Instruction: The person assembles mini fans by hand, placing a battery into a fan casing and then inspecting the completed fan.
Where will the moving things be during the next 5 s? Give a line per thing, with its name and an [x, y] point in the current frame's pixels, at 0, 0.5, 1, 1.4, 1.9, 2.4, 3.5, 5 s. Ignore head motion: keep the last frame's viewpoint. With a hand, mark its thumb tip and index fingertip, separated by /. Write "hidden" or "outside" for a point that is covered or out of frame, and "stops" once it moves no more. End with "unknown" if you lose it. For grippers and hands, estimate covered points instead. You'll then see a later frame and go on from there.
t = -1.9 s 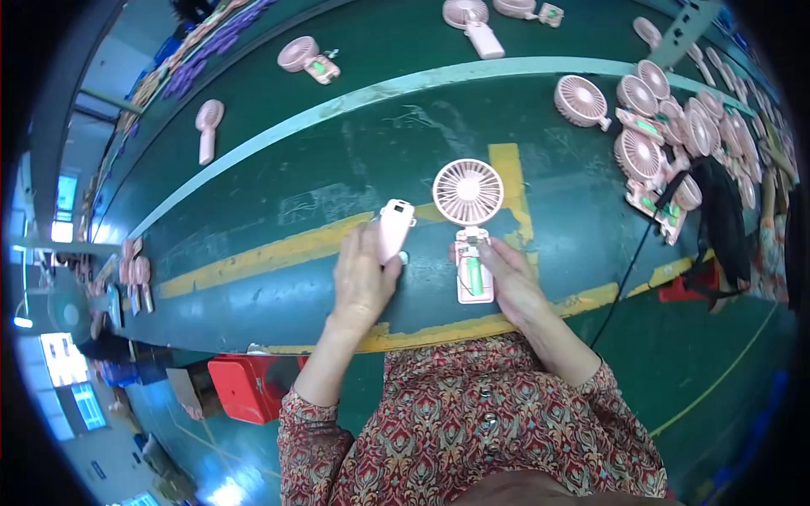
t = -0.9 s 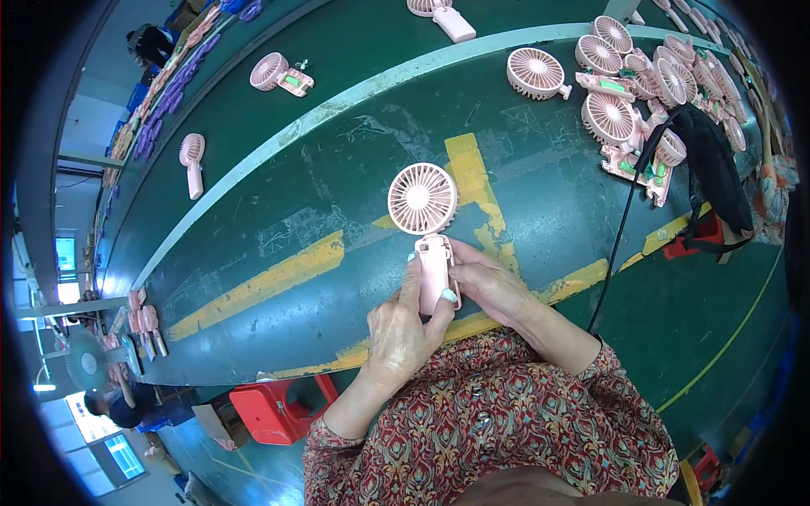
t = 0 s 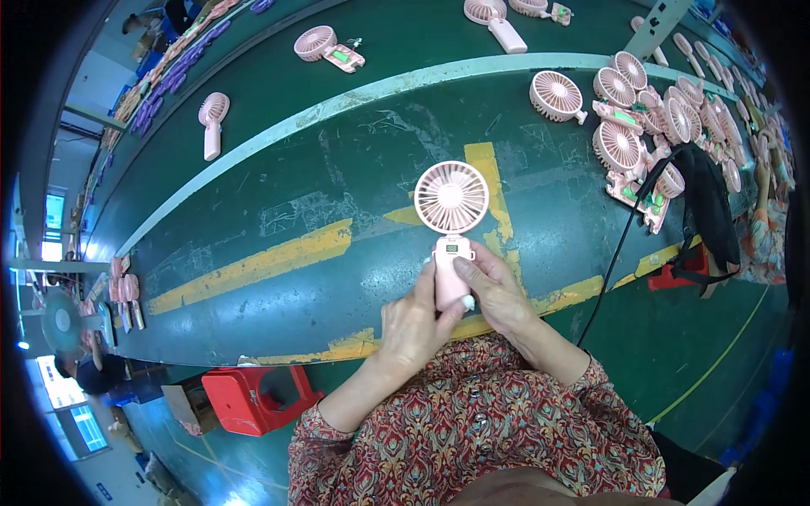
pink mini fan: [452, 228] [463, 226] [442, 202] [300, 71] [295, 62] stops
pink fan handle cover: [452, 273] [454, 279] [432, 251] [294, 95] [283, 89] stops
pink mini fan with open handle: [325, 48] [325, 48] [325, 48] [325, 48] [325, 48] [325, 48] [428, 20] [347, 324]
left hand: [462, 303]/[431, 269] [461, 299]/[453, 285] [440, 260]/[447, 259] [316, 113]/[296, 100] [355, 151]/[328, 130] [365, 296]/[344, 261] [353, 301]/[343, 278] [403, 237]/[381, 207]
right hand: [458, 259]/[445, 243] [465, 264]/[450, 238] [447, 231]/[433, 218] [442, 226]/[434, 219] [445, 221]/[436, 216] [450, 182]/[445, 177] [456, 26]/[449, 23] [436, 235]/[430, 245]

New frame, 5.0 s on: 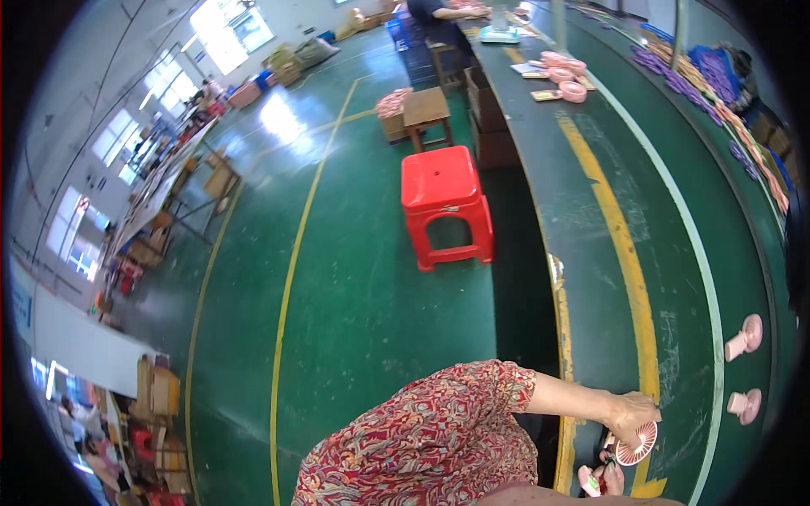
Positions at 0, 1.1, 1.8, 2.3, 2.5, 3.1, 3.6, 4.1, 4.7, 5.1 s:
pink mini fan with open handle: [624, 453] [690, 487] outside hidden outside outside outside stops
left hand: [626, 448]/[645, 425] [667, 431]/[672, 426] [659, 471]/[667, 463] unknown
right hand: [614, 465]/[603, 456] [614, 496]/[620, 475] [618, 500]/[606, 484] outside/[594, 494] [589, 504]/[597, 490] [599, 494]/[595, 484] [603, 494]/[596, 482] [611, 498]/[601, 479] [602, 491]/[598, 476] [603, 492]/[597, 477]

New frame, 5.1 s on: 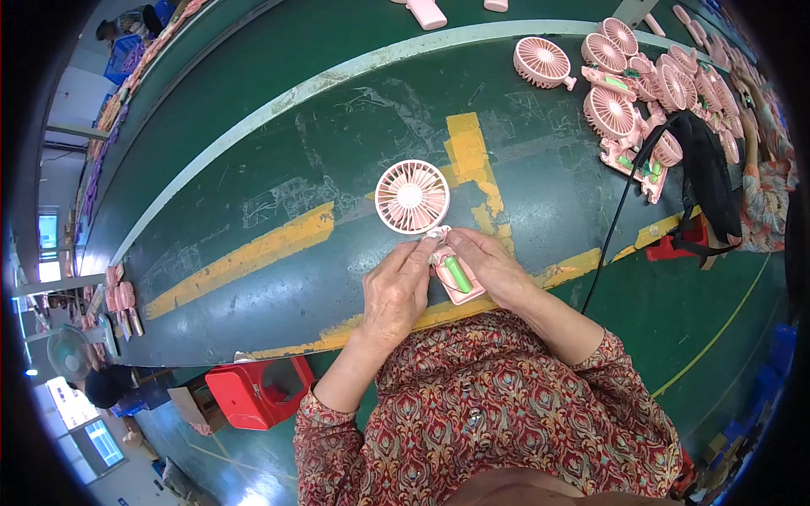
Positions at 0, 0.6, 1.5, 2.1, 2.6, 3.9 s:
pink mini fan with open handle: [428, 225] [426, 225] [425, 216] [427, 209] [443, 190] [442, 177]
left hand: [422, 261]/[429, 242] [433, 274]/[444, 242] [419, 254]/[419, 224] [425, 278]/[432, 248] [425, 200]/[414, 189] [429, 190]/[413, 170]
right hand: [452, 233]/[434, 242] [445, 259]/[432, 241] [432, 231]/[426, 236] [436, 223]/[428, 227] [449, 201]/[438, 204] [448, 188]/[437, 188]

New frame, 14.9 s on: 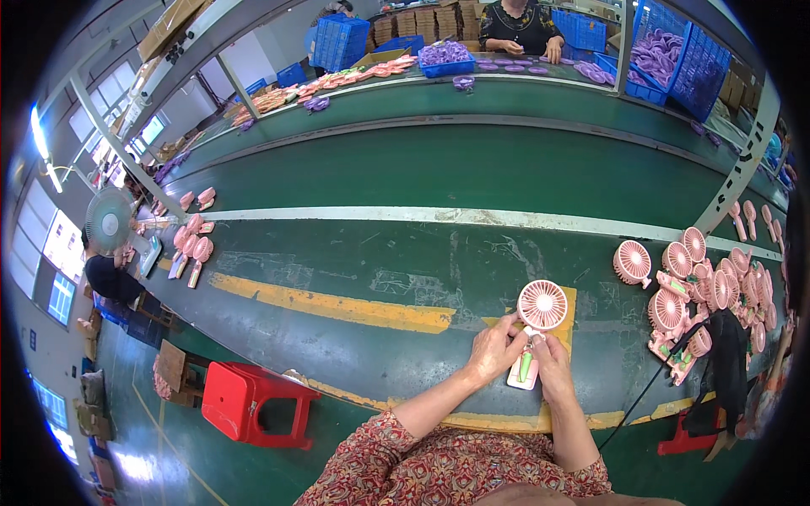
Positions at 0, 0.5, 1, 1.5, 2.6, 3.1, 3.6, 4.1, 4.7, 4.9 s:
pink mini fan with open handle: [535, 329] [535, 328] [533, 329] [534, 329] [537, 329] [538, 328] [538, 328] [536, 326] [524, 346] [522, 344]
pink fan handle cover: hidden hidden hidden hidden hidden hidden hidden hidden [381, 264] [460, 315]
left hand: [523, 334]/[517, 315] [522, 334]/[517, 315] [504, 315]/[502, 306] [497, 308]/[506, 304] [504, 313]/[512, 304] [509, 317]/[505, 299] [512, 322]/[509, 305] [367, 289]/[369, 272] [371, 279]/[372, 269] [435, 328]/[440, 321]
right hand: [537, 337]/[528, 334] [537, 337]/[528, 333] [536, 336]/[525, 337] [536, 337]/[526, 337] [538, 336]/[527, 338] [539, 335]/[528, 336] [539, 334]/[527, 335] [539, 333]/[528, 334] [528, 354]/[516, 355] [524, 353]/[512, 354]

